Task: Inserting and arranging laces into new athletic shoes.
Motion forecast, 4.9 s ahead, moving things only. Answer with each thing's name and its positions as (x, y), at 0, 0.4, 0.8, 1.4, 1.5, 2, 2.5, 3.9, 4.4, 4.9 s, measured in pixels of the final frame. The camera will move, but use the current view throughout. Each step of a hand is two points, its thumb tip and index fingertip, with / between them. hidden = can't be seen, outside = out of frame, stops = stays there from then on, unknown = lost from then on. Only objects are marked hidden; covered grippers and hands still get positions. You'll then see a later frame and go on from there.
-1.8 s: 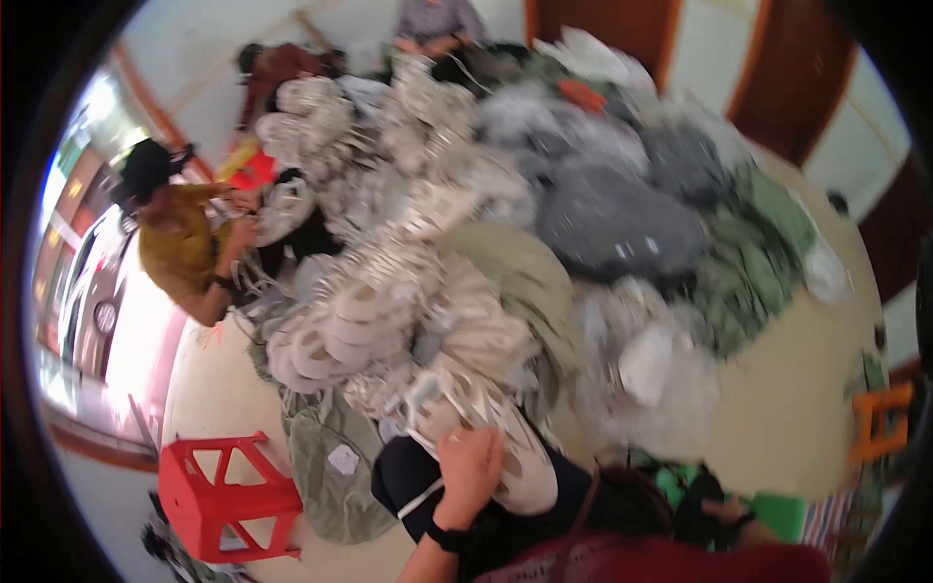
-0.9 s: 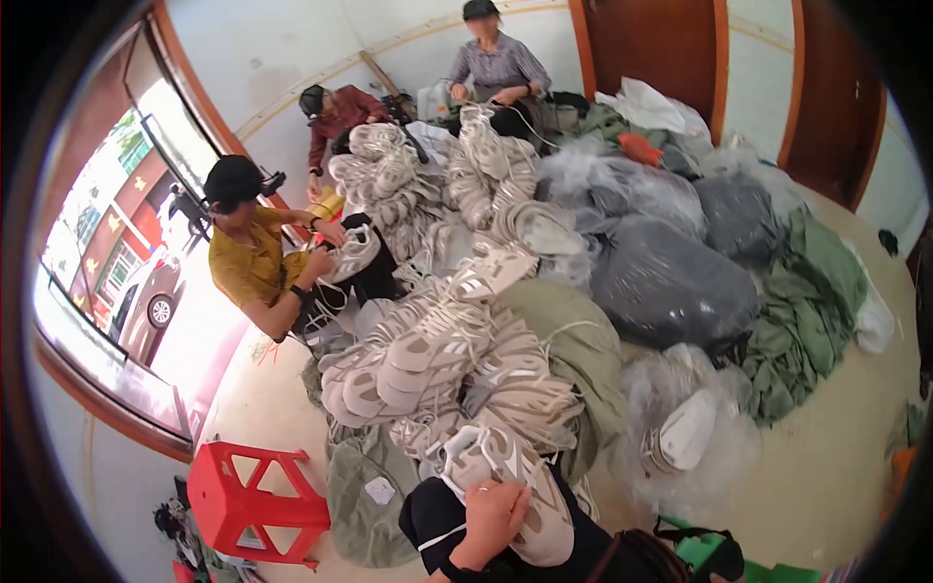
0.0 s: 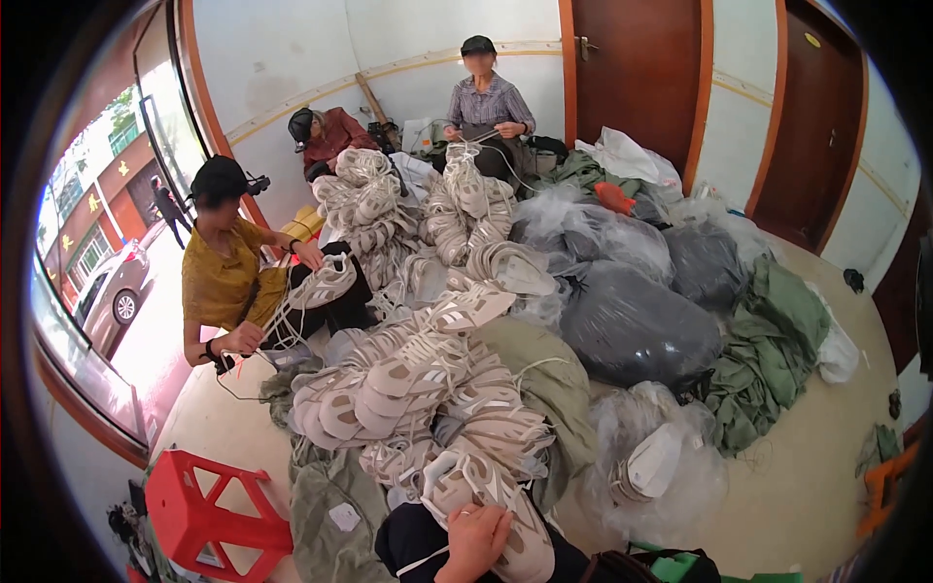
cream flat shoelace: (437, 554) (434, 543) (503, 492) (501, 489) (501, 490) (505, 487) (435, 552) (455, 541) (454, 538) (439, 547)
black pouch with strap: (694, 568) (693, 581) outside (691, 582) (690, 582) (689, 576) (686, 570) hidden hidden hidden
left hand: (512, 517)/(506, 517) (495, 513)/(489, 513) (494, 511)/(492, 510) (494, 507)/(488, 508) (494, 508)/(488, 509) (497, 507)/(489, 509) (511, 515)/(505, 517) (528, 504)/(520, 505) (532, 505)/(529, 503) (513, 511)/(511, 505)
right hand: (660, 559)/(669, 521) outside/(719, 581) outside outside/(715, 581) outside/(718, 577) outside/(717, 570) outside/(705, 570) (688, 513)/(685, 481) (645, 482)/(633, 451) (698, 499)/(712, 466)

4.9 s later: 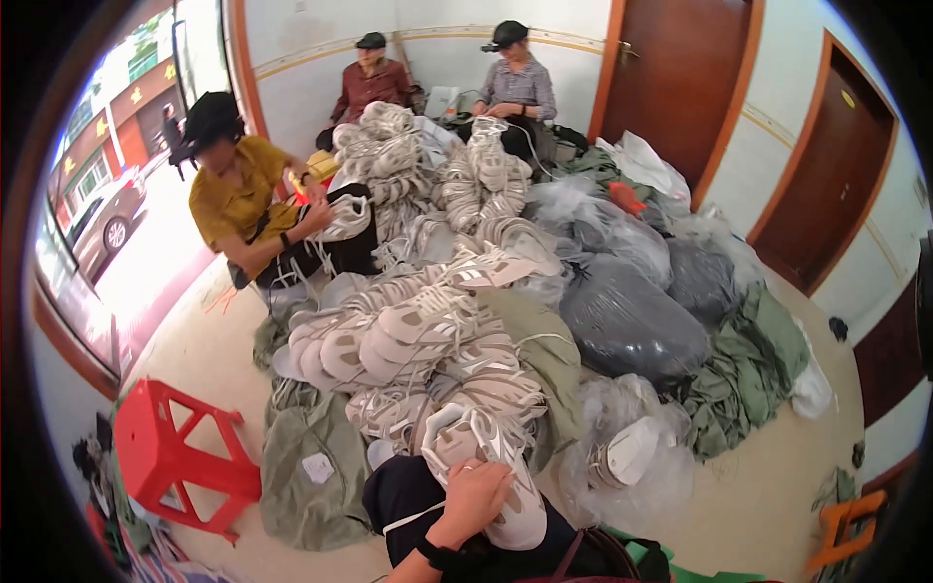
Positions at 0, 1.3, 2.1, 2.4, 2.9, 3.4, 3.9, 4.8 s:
cream flat shoelace: (430, 510) (502, 464) (504, 462) (500, 462) (473, 474) (481, 491) (478, 493) (500, 481)
left hand: (510, 480)/(507, 474) (490, 480)/(490, 475) (490, 478)/(489, 474) (489, 474)/(494, 473) (441, 475)/(454, 472) (457, 501)/(450, 489) (365, 542)/(361, 546) outside
right hand: (670, 500)/(686, 472) outside/(661, 561) (653, 566)/(669, 552) (603, 484)/(604, 464) (492, 507)/(485, 488) (504, 461)/(493, 469) (505, 454)/(494, 463) (642, 394)/(631, 397)

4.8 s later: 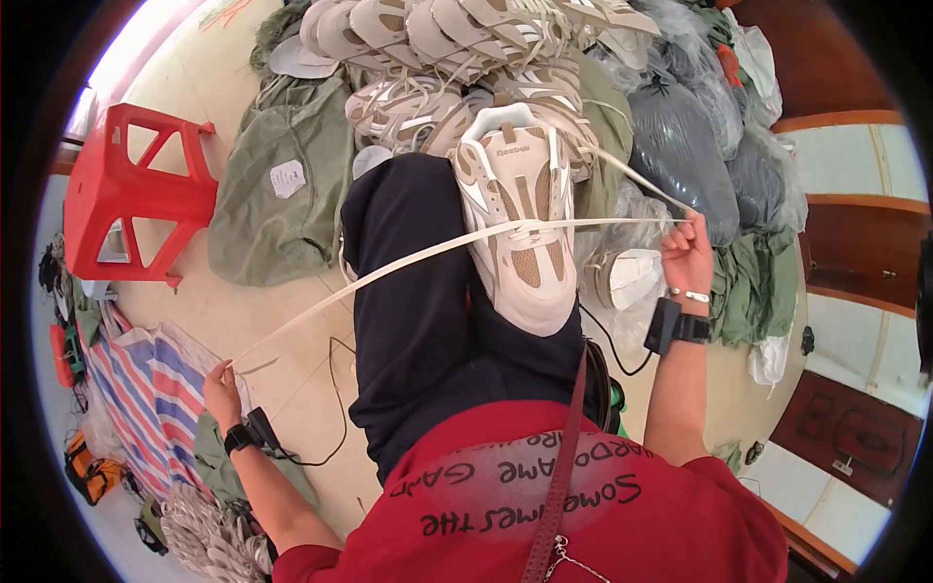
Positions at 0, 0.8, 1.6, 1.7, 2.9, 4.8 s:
cream flat shoelace: (522, 226) (535, 223) (515, 231) (512, 233) (509, 239) (534, 231)
left hand: (227, 364)/(225, 361) (220, 419)/(220, 411) (169, 376)/(171, 368) (174, 358)/(176, 350) (503, 279)/(519, 277) (526, 302)/(530, 292)
right hand: (702, 218)/(689, 212) (760, 290)/(755, 287) (757, 302)/(752, 301) (751, 291)/(746, 287) (528, 304)/(519, 286) (607, 266)/(604, 259)

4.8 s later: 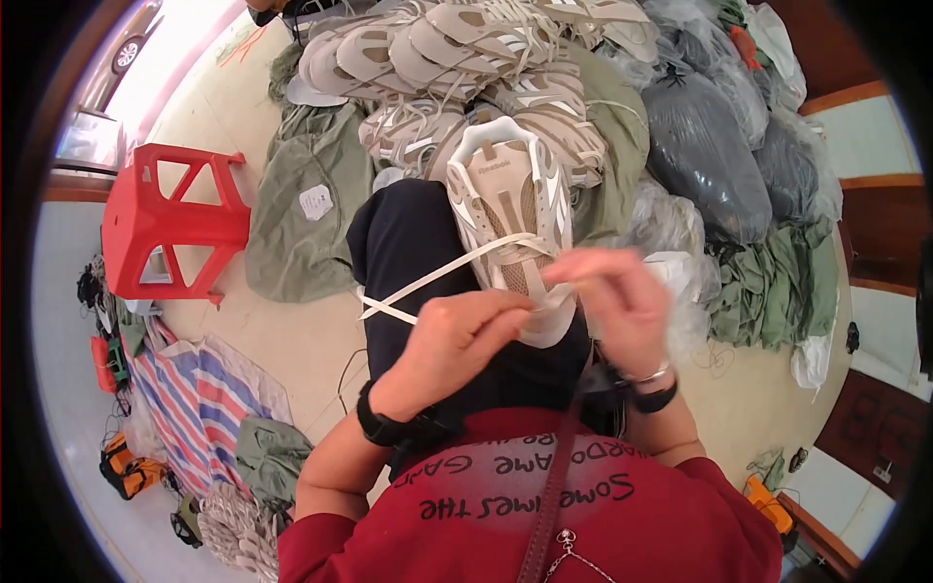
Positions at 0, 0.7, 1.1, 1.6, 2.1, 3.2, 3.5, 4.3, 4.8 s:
left hand: (512, 315)/(519, 305) (443, 256)/(458, 227) (437, 254)/(453, 225) (460, 250)/(457, 239) (477, 251)/(470, 247) (472, 242)/(483, 210) (472, 253)/(472, 234) (484, 231)/(477, 228) (451, 198)/(448, 193)
right hand: (588, 276)/(585, 269) (583, 243)/(580, 233) (567, 232)/(563, 222) (554, 232)/(550, 221) (555, 231)/(552, 220) (552, 232)/(547, 220) (549, 233)/(543, 222) (547, 233)/(541, 222) (554, 230)/(548, 219)

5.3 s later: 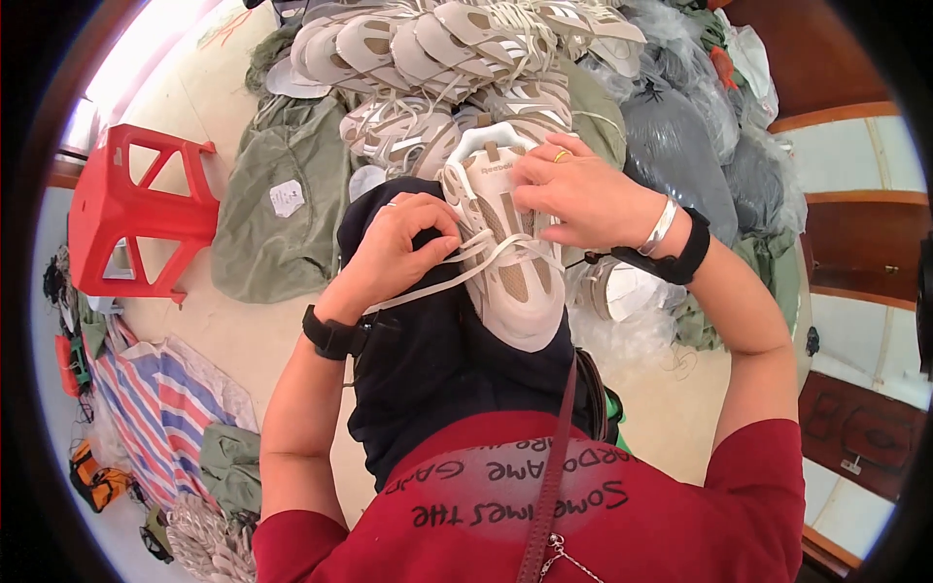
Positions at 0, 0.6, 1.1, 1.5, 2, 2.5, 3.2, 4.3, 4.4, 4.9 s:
cream flat shoelace: (503, 248) (507, 243) (506, 240) (492, 243) (485, 241) (475, 262) (470, 250) (461, 243) (464, 242) (457, 258)
left hand: (451, 240)/(448, 235) (458, 233)/(452, 230) (459, 245)/(454, 240) (464, 238)/(456, 231) (481, 199)/(475, 195) (484, 225)/(480, 219) (458, 237)/(453, 227) (462, 238)/(453, 227) (463, 237)/(453, 226) (425, 186)/(431, 193)
right hand: (553, 226)/(539, 209) (550, 226)/(563, 221) (523, 166)/(524, 161) (499, 178)/(491, 173) (513, 230)/(502, 222) (499, 271)/(488, 265) (450, 204)/(436, 210) (463, 240)/(456, 251) (464, 242)/(456, 252) (474, 239)/(458, 246)

